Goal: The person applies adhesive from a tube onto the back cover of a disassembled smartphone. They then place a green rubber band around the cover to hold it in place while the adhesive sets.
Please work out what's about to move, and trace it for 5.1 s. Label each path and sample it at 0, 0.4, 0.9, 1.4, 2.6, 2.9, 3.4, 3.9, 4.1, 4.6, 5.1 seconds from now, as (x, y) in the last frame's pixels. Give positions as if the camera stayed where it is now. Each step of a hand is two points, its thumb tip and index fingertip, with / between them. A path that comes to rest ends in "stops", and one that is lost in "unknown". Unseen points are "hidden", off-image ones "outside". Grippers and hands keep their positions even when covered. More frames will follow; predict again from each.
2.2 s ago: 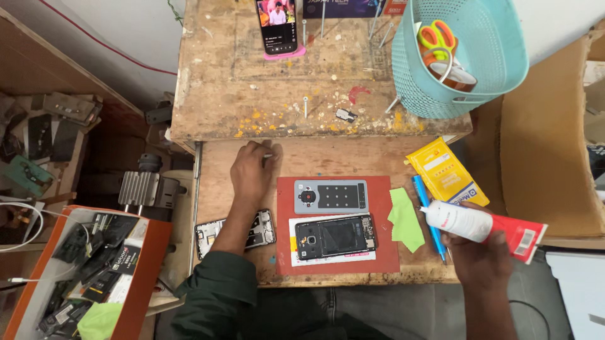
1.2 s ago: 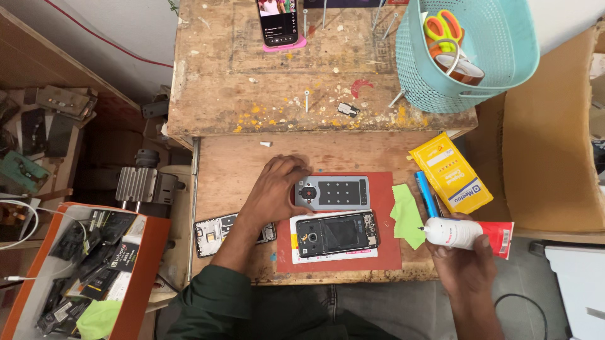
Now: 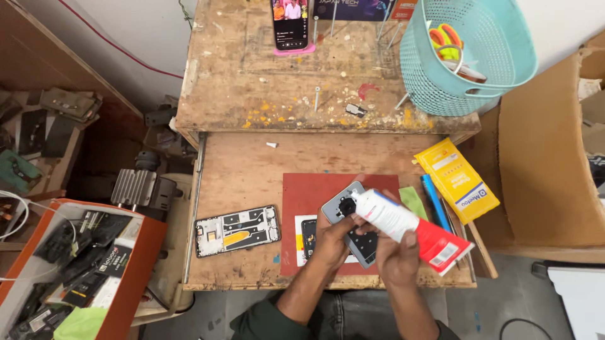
red and white adhesive tube: (412, 229) (396, 260) (377, 272) (372, 273) (376, 272) (377, 271) (380, 271) (381, 272) (387, 271) (391, 270) (396, 269)
grey phone back cover: (354, 224) (354, 229) (356, 230) (356, 230) (357, 231) (356, 230) (357, 232) stops
left hand: (361, 213)/(362, 176) (350, 232)/(370, 183) (358, 237)/(376, 198) (353, 240)/(373, 192) (361, 238)/(374, 189) (361, 238)/(375, 196) (363, 243)/(373, 188) (360, 245)/(374, 189) (363, 244)/(376, 190) (363, 242)/(377, 192) (366, 240)/(378, 193)
right hand: (415, 235)/(386, 194) (385, 275)/(380, 221) (357, 285)/(369, 231) (351, 287)/(367, 234) (356, 285)/(371, 232) (355, 284)/(372, 233) (358, 287)/(376, 233) (360, 286)/(377, 232) (364, 284)/(382, 231) (371, 280)/(387, 232) (377, 282)/(390, 228)

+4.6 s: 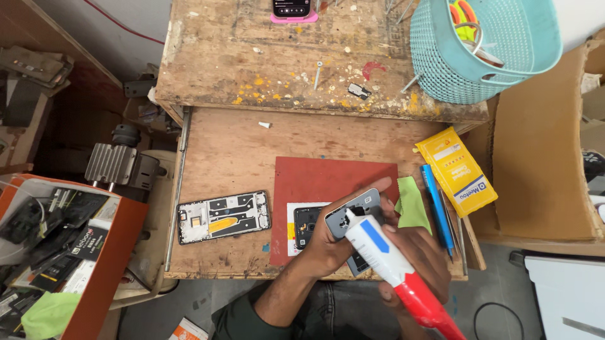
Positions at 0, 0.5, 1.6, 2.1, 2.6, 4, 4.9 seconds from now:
red and white adhesive tube: (400, 273) (406, 272) (417, 270) (422, 269) (426, 267) (428, 267) (440, 239)
grey phone back cover: (360, 230) (360, 232) (362, 233) (363, 233) (364, 234) (365, 234) (341, 232)
left hand: (367, 240)/(384, 186) (370, 237)/(385, 188) (367, 240)/(386, 186) (364, 242)/(386, 189) (362, 242)/(385, 188) (362, 248)/(390, 191) (341, 235)/(318, 169)
right hand: (378, 285)/(394, 230) (385, 288)/(398, 226) (396, 285)/(407, 222) (403, 284)/(410, 220) (404, 277)/(417, 220) (407, 272)/(421, 219) (392, 250)/(438, 201)

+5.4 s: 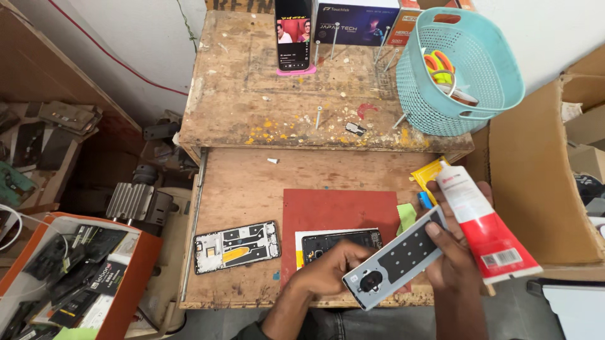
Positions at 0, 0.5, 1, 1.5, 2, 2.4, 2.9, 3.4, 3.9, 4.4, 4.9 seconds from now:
red and white adhesive tube: (480, 222) (434, 219) (422, 280) (387, 292) (363, 299) (362, 299) (360, 301) (363, 298) (365, 297) (366, 296) (370, 294)
grey phone back cover: (397, 259) (355, 252) (349, 244) (344, 245) (348, 246) (349, 246) (350, 247) (350, 247) stops
left hand: (375, 289)/(394, 272) (348, 219)/(382, 219) (341, 212)/(366, 217) (339, 217)/(367, 215) (343, 220)/(373, 230) (342, 220)/(363, 229) (341, 221)/(359, 228) (342, 220)/(360, 227) (341, 221)/(360, 227) (342, 220)/(363, 231) (343, 222)/(364, 233)
right hand: (426, 225)/(477, 179) (396, 223)/(430, 199) (410, 290)/(394, 246) (368, 302)/(369, 260) (337, 306)/(345, 268) (336, 307)/(345, 267) (334, 306)/(343, 266) (337, 303)/(345, 264) (339, 303)/(348, 263) (342, 302)/(350, 263) (344, 300)/(353, 260)

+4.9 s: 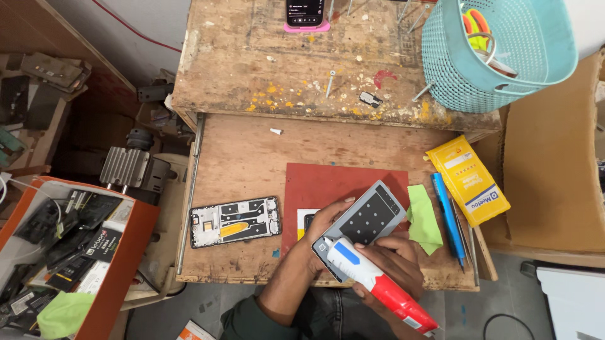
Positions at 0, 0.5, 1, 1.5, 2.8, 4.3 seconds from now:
red and white adhesive tube: (377, 280) (382, 277) (387, 276) (389, 276) (394, 274) (405, 267)
right hand: (349, 285)/(360, 242) (354, 281)/(366, 240) (356, 277)/(369, 239) (359, 278)/(371, 239) (365, 274)/(376, 235) (378, 266)/(391, 232)

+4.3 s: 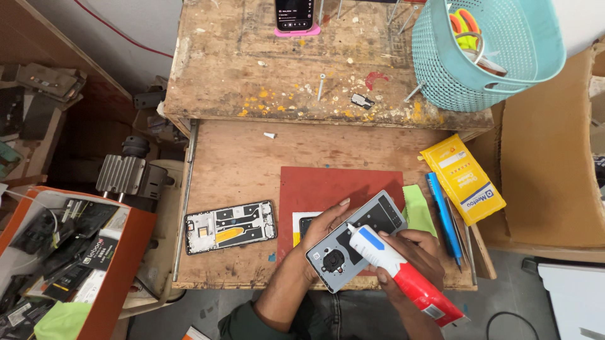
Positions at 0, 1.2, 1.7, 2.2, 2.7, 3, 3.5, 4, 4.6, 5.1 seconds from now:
red and white adhesive tube: (400, 267) (406, 265) (409, 264) (409, 263) (416, 261) (422, 257) (425, 256) (428, 255) stops
right hand: (372, 267)/(385, 232) (377, 263)/(390, 229) (380, 263)/(395, 228) (381, 260)/(395, 227) (386, 255)/(401, 224) (393, 252)/(408, 221) (397, 250)/(413, 220) (399, 247)/(416, 219) stops

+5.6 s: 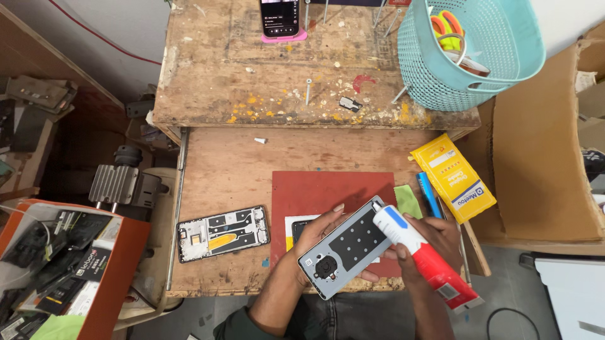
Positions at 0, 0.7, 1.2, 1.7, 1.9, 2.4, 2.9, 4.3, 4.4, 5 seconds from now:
red and white adhesive tube: (422, 250) (424, 250) (429, 256) (458, 241) (441, 250) (406, 283) (391, 287) (397, 286) (394, 288) (401, 286)
grey phone back cover: (349, 247) (348, 248) (349, 248) (363, 238) (358, 237) (352, 239) (350, 241) (351, 244) stops
left hand: (338, 206)/(375, 216) (338, 205)/(375, 215) (338, 208)/(377, 215) (358, 244)/(360, 179) (344, 243)/(363, 187) (325, 256)/(368, 200) (322, 257)/(366, 204) (319, 259)/(366, 207) (326, 263)/(367, 207) (326, 265)/(367, 209)
right hand: (394, 243)/(411, 216) (395, 242)/(414, 215) (404, 252)/(417, 222) (478, 264)/(426, 214) (451, 262)/(413, 217) (392, 305)/(376, 238) (370, 312)/(365, 244) (378, 306)/(377, 242) (371, 308)/(372, 243) (379, 308)/(380, 242)

